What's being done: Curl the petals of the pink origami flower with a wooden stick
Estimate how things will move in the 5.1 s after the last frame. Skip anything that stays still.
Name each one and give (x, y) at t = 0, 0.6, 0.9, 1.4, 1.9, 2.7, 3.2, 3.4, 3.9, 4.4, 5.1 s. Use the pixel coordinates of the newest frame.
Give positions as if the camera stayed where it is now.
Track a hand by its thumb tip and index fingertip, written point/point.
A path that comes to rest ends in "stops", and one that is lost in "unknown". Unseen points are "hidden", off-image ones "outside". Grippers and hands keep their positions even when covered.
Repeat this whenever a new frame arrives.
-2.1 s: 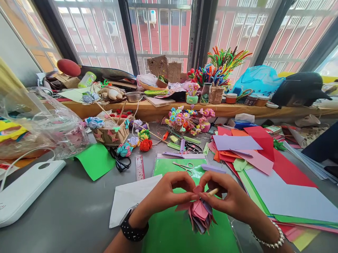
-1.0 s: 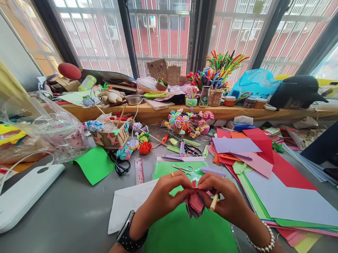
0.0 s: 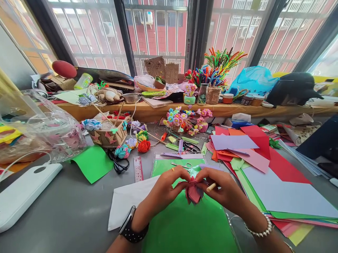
pink and purple origami flower: (194, 193) (194, 192) (193, 189) (193, 190) (194, 189) (195, 187) (192, 189) (190, 192) (187, 190) (191, 189) (190, 184)
wooden stick: (214, 185) (210, 184) (209, 183) (212, 183) (212, 184) (213, 183) (215, 187) (212, 189) (214, 193) (215, 183) (214, 179)
left hand: (189, 184)/(192, 184) (190, 182)/(192, 182) (189, 181)/(191, 183) (188, 183)/(191, 182) (188, 182)/(191, 182) (190, 182)/(193, 182) (187, 176)/(189, 171) (191, 179)/(189, 179) (189, 175)/(184, 176) (190, 178)/(191, 174) (197, 201)/(194, 174)
right hand: (200, 184)/(196, 185) (201, 185)/(195, 184) (197, 183)/(195, 185) (198, 181)/(195, 183) (199, 179)/(195, 183) (201, 179)/(195, 181) (197, 183)/(193, 184) (195, 186)/(191, 186) (197, 187)/(192, 189) (200, 179)/(196, 180) (204, 180)/(195, 177)

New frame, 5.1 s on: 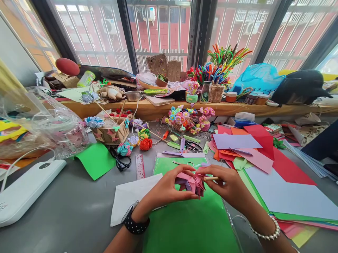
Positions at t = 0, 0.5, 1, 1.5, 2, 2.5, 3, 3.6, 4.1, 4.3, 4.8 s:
pink and purple origami flower: (191, 183) (192, 181) (192, 182) (191, 181) (191, 189) (190, 194) (192, 189) (194, 170) (195, 170) (195, 171) (193, 183)
wooden stick: (216, 178) (214, 176) (214, 178) (213, 176) (217, 188) (217, 196) (219, 192) (220, 176) (220, 176) (220, 176) (221, 184)
left hand: (198, 200)/(196, 173) (198, 195)/(193, 168) (197, 195)/(193, 170) (198, 193)/(192, 170) (187, 168)/(193, 173) (191, 182)/(190, 181) (193, 176)/(190, 178) (185, 174)/(190, 172) (186, 177)/(190, 181) (187, 175)/(189, 178) (191, 173)/(189, 173)
right hand: (205, 179)/(196, 176) (203, 175)/(197, 174) (205, 178)/(194, 175) (204, 177)/(194, 174) (202, 181)/(193, 180) (199, 187)/(195, 189) (202, 182)/(197, 184) (204, 175)/(202, 177) (203, 175)/(203, 183) (202, 176)/(202, 184) (205, 182)/(197, 173)

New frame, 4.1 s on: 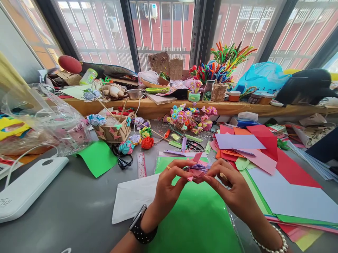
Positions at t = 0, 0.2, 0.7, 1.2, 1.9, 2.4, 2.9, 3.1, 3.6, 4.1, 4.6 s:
pink and purple origami flower: (198, 170) (197, 171) (196, 183) (195, 186) (198, 179) (197, 177) (194, 172) (195, 175) (195, 180) (193, 165) (183, 166)
wooden stick: (223, 176) (223, 176) (224, 184) (221, 182) (225, 177) (225, 181) (229, 175) (228, 176) (224, 181) (221, 182) (218, 169)
left hand: (189, 177)/(192, 181) (189, 175)/(191, 177) (194, 172)/(191, 173) (194, 169)/(196, 173) (200, 189)/(197, 161) (197, 180)/(193, 166) (192, 174)/(191, 163) (188, 174)/(191, 166) (190, 176)/(194, 161) (204, 186)/(176, 146) (193, 176)/(188, 157)
right hand: (206, 175)/(205, 183) (204, 176)/(204, 184) (207, 182)/(199, 173) (206, 178)/(199, 176) (212, 174)/(204, 168) (212, 176)/(202, 172) (211, 171)/(207, 169) (211, 172)/(207, 162) (207, 178)/(203, 181) (206, 173)/(202, 175) (215, 172)/(204, 167)

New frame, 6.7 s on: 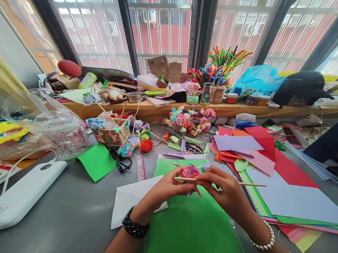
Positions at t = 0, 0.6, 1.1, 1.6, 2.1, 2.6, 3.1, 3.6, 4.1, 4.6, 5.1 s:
pink and purple origami flower: (191, 174) (195, 170) (194, 169) (195, 170) (197, 171) (195, 171) (192, 171) (192, 172) (192, 170) (195, 169) (196, 168)
left hand: (197, 187)/(195, 173) (189, 177)/(191, 169) (191, 177)/(192, 178) (191, 177)/(194, 179) (194, 180)/(195, 179) (195, 188)/(191, 158) (196, 185)/(192, 163) (195, 185)/(192, 164) (196, 185)/(191, 162) (191, 180)/(195, 179) (192, 180)/(194, 179)

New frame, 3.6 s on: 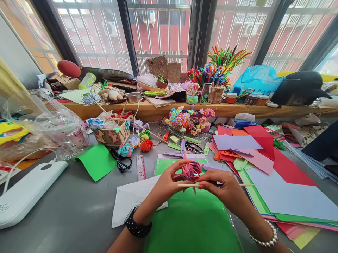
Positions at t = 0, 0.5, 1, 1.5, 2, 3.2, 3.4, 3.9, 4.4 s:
wooden stick: (215, 185) (219, 181) (223, 180) (224, 180) (221, 182) (218, 183) (218, 183) (218, 182) (220, 181)
left hand: (195, 185)/(192, 163) (196, 184)/(191, 162) (191, 179)/(195, 178) (192, 179)/(194, 178) (192, 179)/(195, 179) (195, 190)/(189, 156) (196, 190)/(184, 150) (192, 192)/(195, 162) (199, 192)/(195, 162)
right hand: (196, 183)/(195, 186) (200, 181)/(196, 181) (201, 178)/(195, 178) (200, 179)/(196, 179) (198, 177)/(198, 181) (200, 183)/(199, 186) (200, 183)/(199, 186) (202, 181)/(200, 183) (201, 179)/(199, 181)

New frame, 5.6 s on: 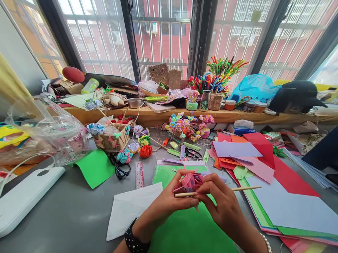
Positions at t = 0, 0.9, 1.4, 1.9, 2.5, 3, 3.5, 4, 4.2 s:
pink and purple origami flower: (192, 183) (193, 186) (193, 184) (191, 182) (190, 180) (190, 181) (189, 180) (190, 174) (189, 171)
wooden stick: (218, 191) (225, 196) (223, 195) (218, 194) (218, 190) (228, 190) (227, 191) (229, 188) (227, 190)
left hand: (200, 203)/(195, 175) (200, 210)/(195, 177) (200, 208)/(197, 175) (197, 201)/(194, 173) (198, 201)/(194, 173) (196, 198)/(192, 171) (190, 195)/(193, 174) (182, 178)/(187, 167) (187, 184)/(185, 165)
right hand: (201, 190)/(199, 195) (202, 198)/(198, 201) (202, 196)/(199, 198) (197, 190)/(197, 193) (199, 188)/(198, 191) (210, 184)/(211, 183) (213, 183)/(205, 179) (213, 183)/(208, 179) (210, 183)/(206, 179)

